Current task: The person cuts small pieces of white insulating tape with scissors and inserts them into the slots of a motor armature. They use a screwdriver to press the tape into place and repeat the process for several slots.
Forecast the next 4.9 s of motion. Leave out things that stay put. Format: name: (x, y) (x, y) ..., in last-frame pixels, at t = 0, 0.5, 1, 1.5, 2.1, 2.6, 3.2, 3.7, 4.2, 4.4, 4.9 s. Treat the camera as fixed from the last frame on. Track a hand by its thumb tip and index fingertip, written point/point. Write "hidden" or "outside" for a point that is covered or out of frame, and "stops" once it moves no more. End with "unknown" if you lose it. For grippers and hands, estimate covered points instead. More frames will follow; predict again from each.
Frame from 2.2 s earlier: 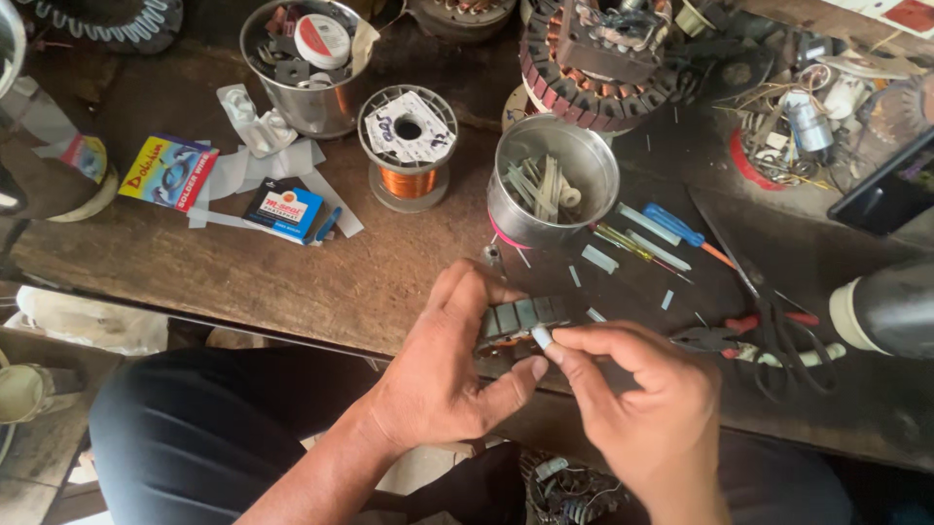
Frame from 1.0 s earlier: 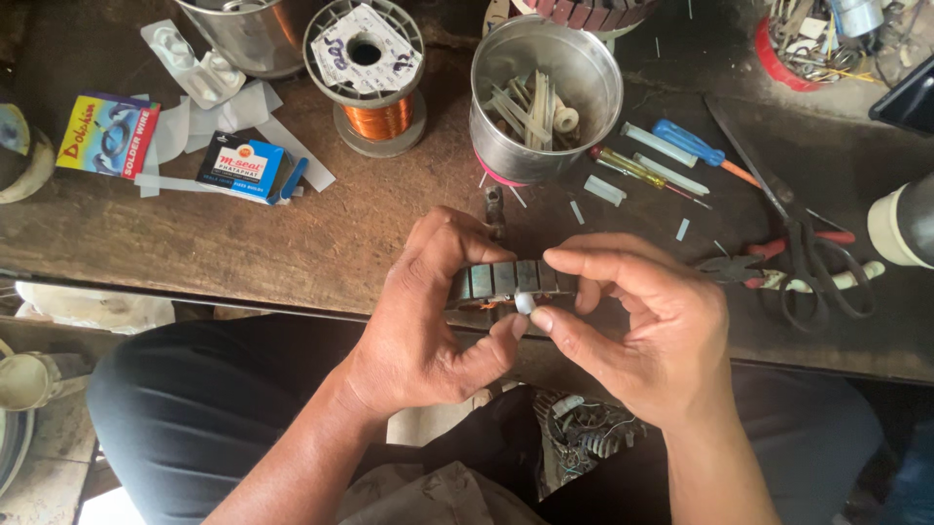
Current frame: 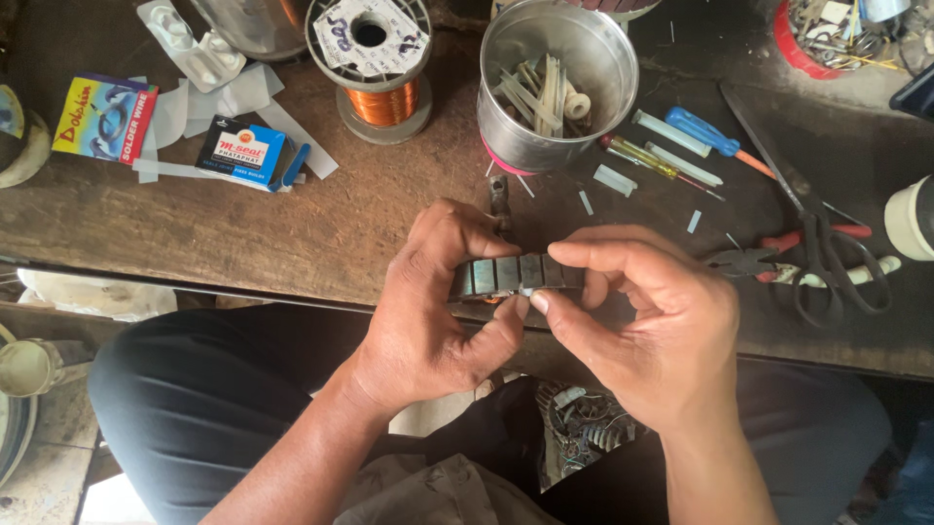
motor armature with copper windings and steel shaft: (511, 274) (501, 278) (489, 285) (508, 351) (501, 343) (461, 278) (467, 282) (464, 285) (458, 283) (456, 301) (493, 358)
left hand: (511, 304)/(505, 261) (505, 306)/(507, 262) (494, 319)/(491, 266) (498, 368)/(488, 310) (504, 364)/(495, 307) (459, 325)/(459, 260) (445, 313)/(441, 255) (446, 312)/(447, 260) (453, 311)/(442, 260) (446, 320)/(442, 267) (437, 339)/(431, 307)
right hand: (546, 308)/(560, 248) (551, 314)/(547, 256) (542, 324)/(537, 273) (554, 387)/(562, 358) (546, 379)/(547, 340) (509, 327)/(510, 231) (492, 320)/(511, 215) (486, 320)/(521, 207) (477, 317)/(514, 219) (483, 332)/(529, 244) (542, 390)/(542, 370)

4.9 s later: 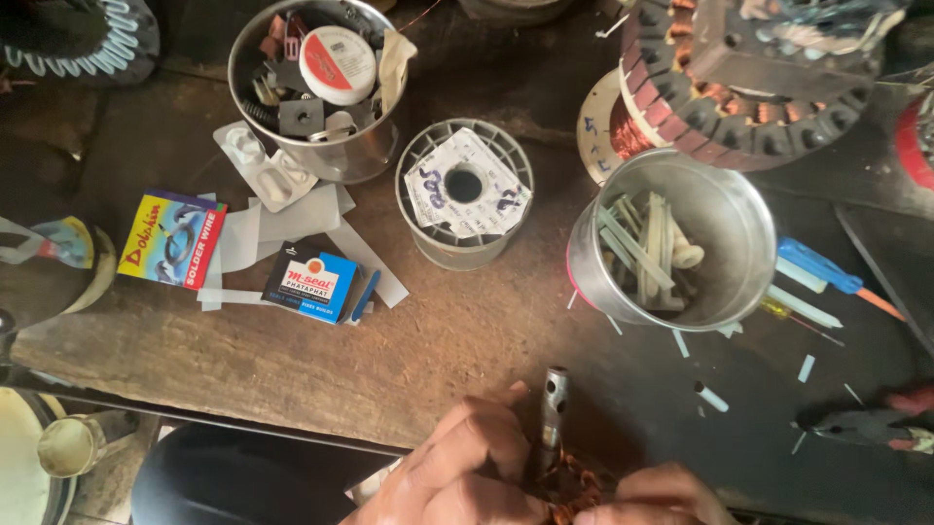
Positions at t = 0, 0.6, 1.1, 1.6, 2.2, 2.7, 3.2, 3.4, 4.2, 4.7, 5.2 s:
motor armature with copper windings and steel shaft: (562, 499) (572, 505) (553, 505) outside outside outside outside outside outside outside outside
yellow tester screwdriver with red cap: (782, 312) (782, 312) (782, 312) outside (797, 520) outside (777, 476) (780, 491) (792, 507) (785, 519) outside
left hand: outside/(520, 503) outside/(519, 497) (518, 502)/(519, 490) outside/(542, 516) outside outside outside outside outside outside outside
right hand: (603, 509)/(603, 484) outside (791, 341)/(812, 311) (925, 496)/(896, 462) (728, 509)/(712, 474) outside/(702, 511) (673, 497)/(719, 457) (676, 510)/(725, 472) (668, 508)/(723, 470) (653, 516)/(708, 480) (660, 523)/(719, 484)

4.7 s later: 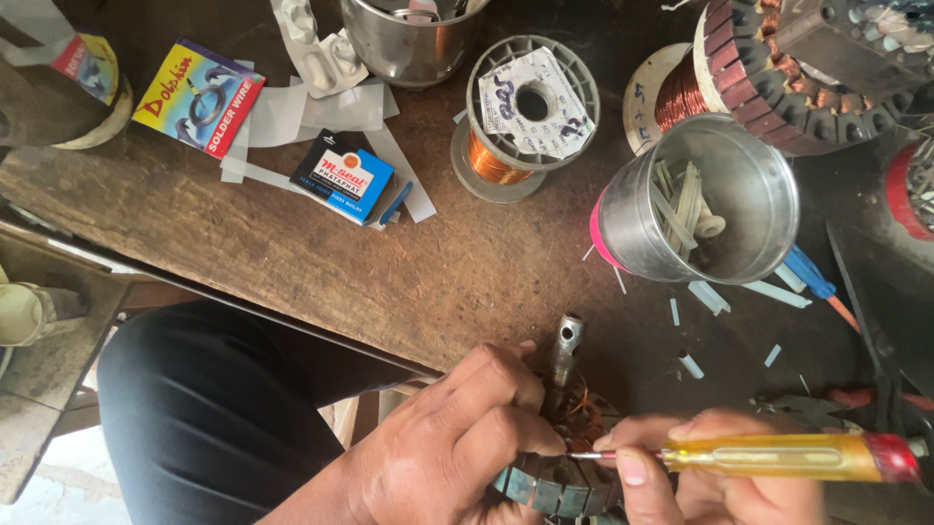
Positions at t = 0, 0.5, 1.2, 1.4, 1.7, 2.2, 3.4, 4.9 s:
motor armature with copper windings and steel shaft: (558, 467) (557, 473) (556, 473) (555, 467) (555, 473) (554, 465) (554, 456) (540, 439)
yellow tester screwdriver with red cap: (756, 456) (757, 469) (758, 478) (757, 479) (736, 435) (677, 374) (678, 372) (667, 337)
left hand: (548, 499)/(546, 442) (549, 518)/(548, 454) (542, 511)/(543, 451) (549, 493)/(544, 436) (544, 494)/(549, 453) (556, 517)/(549, 435) (517, 477)/(546, 433) (537, 455)/(544, 400)
right hand: (628, 452)/(687, 424) (633, 459)/(694, 431) (625, 463)/(693, 435) (622, 459)/(692, 444) (625, 449)/(689, 419) (608, 436)/(634, 376) (589, 435)/(633, 375) (575, 410)/(624, 338)

